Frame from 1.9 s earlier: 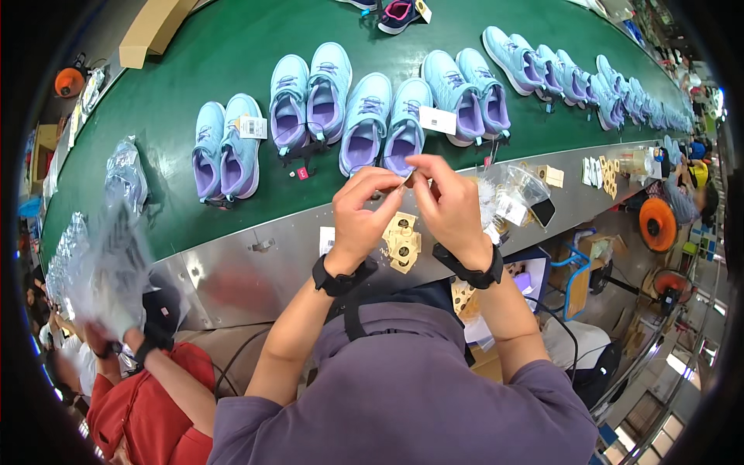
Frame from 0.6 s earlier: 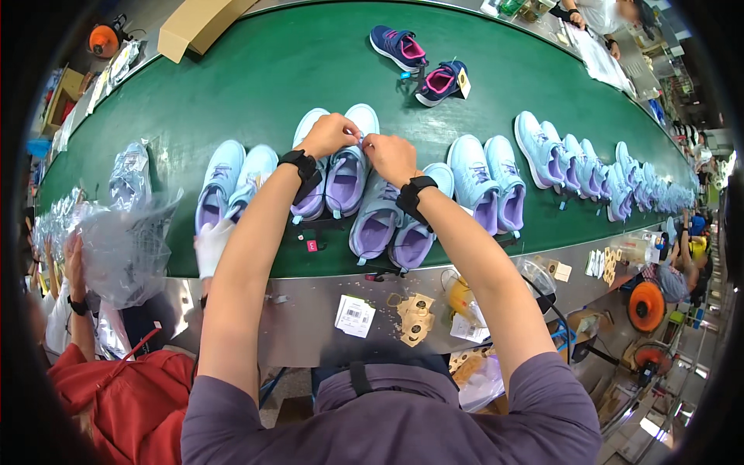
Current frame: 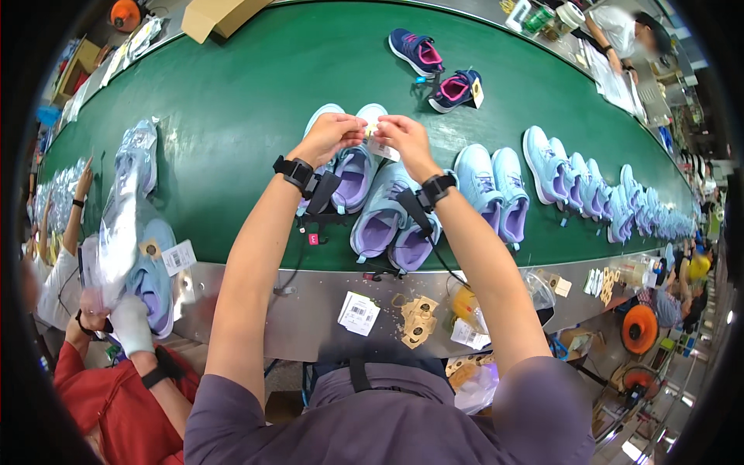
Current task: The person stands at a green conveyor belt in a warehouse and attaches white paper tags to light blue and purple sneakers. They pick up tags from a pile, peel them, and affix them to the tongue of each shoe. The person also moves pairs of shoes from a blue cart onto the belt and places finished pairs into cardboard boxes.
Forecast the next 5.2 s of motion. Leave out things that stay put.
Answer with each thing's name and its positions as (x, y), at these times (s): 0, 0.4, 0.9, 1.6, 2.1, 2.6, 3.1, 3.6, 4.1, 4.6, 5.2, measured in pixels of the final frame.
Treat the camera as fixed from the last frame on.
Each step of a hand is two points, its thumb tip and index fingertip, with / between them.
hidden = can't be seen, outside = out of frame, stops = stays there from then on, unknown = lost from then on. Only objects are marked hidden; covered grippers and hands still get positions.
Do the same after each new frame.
white paper hang tag: (381, 142) (375, 138) (361, 131) (365, 144) (375, 141) (375, 141) (375, 141) (375, 141) hidden hidden hidden
white barcode hang tag: (359, 313) (359, 313) (359, 313) (359, 313) (359, 313) (422, 352) (494, 390) (546, 394) (590, 360) (598, 343) (597, 367)
brown card tag with black circle: hidden hidden hidden hidden (431, 326) (448, 322) (461, 328) hidden hidden hidden (504, 346)
thin clear plastic tag fastener: hidden hidden hidden hidden hidden hidden hidden hidden (551, 269) (606, 303) (534, 321)
left hand: (360, 126)/(364, 125) (364, 131)/(366, 120) (362, 138)/(361, 120) (367, 158)/(360, 147) (373, 301)/(362, 300) (375, 301)/(375, 293) (431, 323)/(433, 321) (461, 319)/(464, 310) (529, 302)/(532, 288) (534, 289)/(536, 280) (511, 309)/(509, 298)
right hand: (383, 126)/(379, 120) (379, 126)/(379, 120) (369, 131)/(372, 126) (381, 160)/(385, 154) (431, 332)/(441, 323) (443, 324)/(458, 312) (458, 336)/(474, 321) (478, 343)/(492, 337) (560, 264)/(557, 262) (613, 310)/(611, 300) (537, 323)/(535, 320)

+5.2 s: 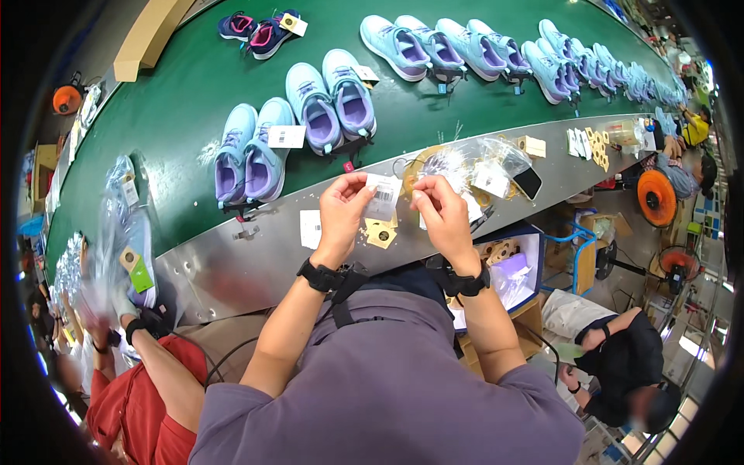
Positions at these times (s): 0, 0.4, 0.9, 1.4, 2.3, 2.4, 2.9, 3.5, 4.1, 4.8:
white barcode hang tag: (382, 196) (368, 242) (325, 223) hidden hidden hidden hidden hidden hidden hidden
brown card tag with black circle: (381, 235) (390, 236) (403, 236) stops
pair of light blue and purple sneakers: hidden hidden hidden hidden (414, 354) (414, 354) (414, 354) (416, 354) (418, 358) (434, 392)
pair of light blue and purple sneakers: hidden hidden hidden hidden (388, 365) (388, 365) (388, 365) (391, 363) (389, 362) (404, 408)
left hand: (373, 189)/(369, 178) (361, 235)/(359, 227) (309, 218)/(300, 211) (449, 310)/(474, 292) (437, 371)/(436, 369) (434, 369)/(434, 367) (418, 349)/(418, 351) (413, 352)/(411, 353) (419, 357)/(419, 359) (438, 402)/(438, 396)
right hand: (416, 195)/(415, 192) (390, 226)/(388, 229) (408, 231)/(412, 215) (457, 315)/(459, 313) (397, 366)/(395, 365) (396, 360)/(394, 358) (384, 348)/(383, 346) (388, 340)/(396, 345) (389, 341)/(385, 341) (406, 415)/(403, 407)

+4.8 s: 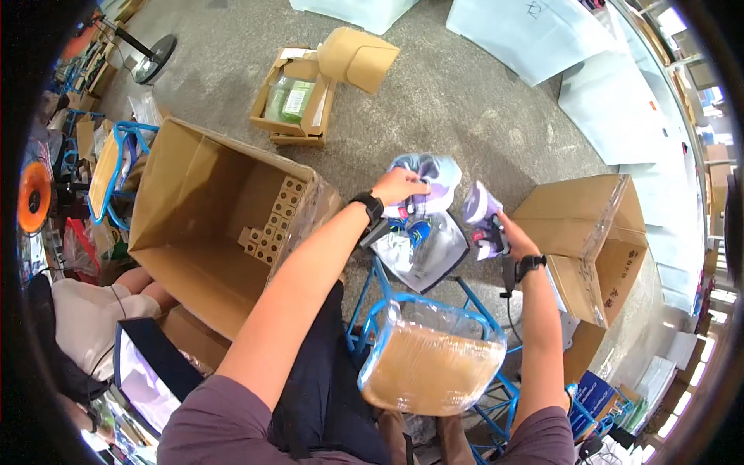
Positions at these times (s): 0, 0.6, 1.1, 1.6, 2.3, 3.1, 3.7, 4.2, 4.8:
pair of light blue and purple sneakers: (423, 184) hidden hidden hidden outside outside outside stops
pair of light blue and purple sneakers: (484, 219) (454, 411) hidden hidden outside outside outside stops
right hand: (496, 211)/(484, 218) (544, 430)/(518, 390) unknown

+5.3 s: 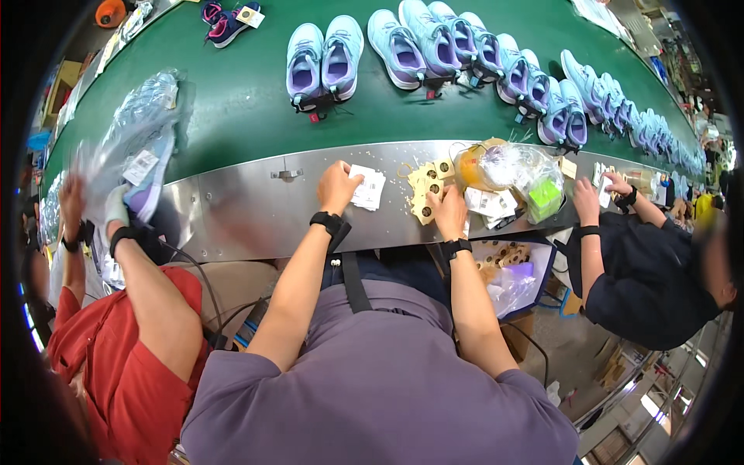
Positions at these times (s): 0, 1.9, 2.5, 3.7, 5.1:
white barcode hang tag: (365, 186) (429, 124) hidden (350, 47) (343, 38)
brown card tag with black circle: (427, 212) (431, 130) hidden hidden hidden
left hand: (359, 176)/(347, 176) (420, 135)/(423, 129) (338, 32)/(334, 36) (331, 40)/(334, 37) (333, 37)/(331, 32)
right hand: (429, 194)/(446, 192) (440, 125)/(436, 123) (369, 66)/(365, 63) (347, 32)/(349, 32) (338, 29)/(338, 28)

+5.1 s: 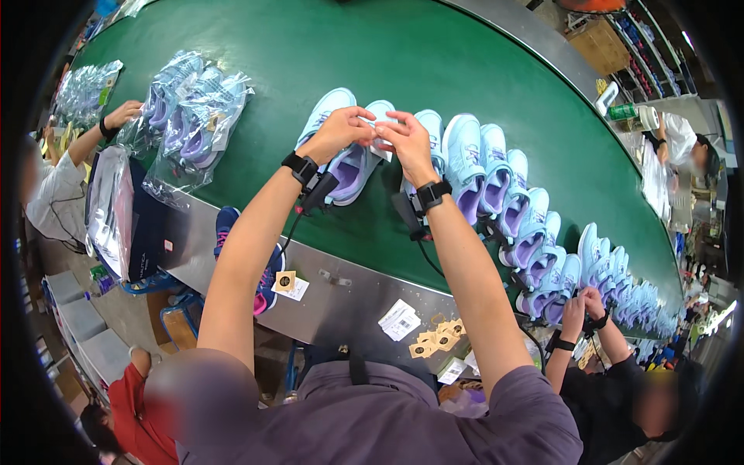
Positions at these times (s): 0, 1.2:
left hand: (372, 133)/(375, 122) (411, 316)/(405, 313)
right hand: (381, 127)/(384, 123) (435, 347)/(442, 346)

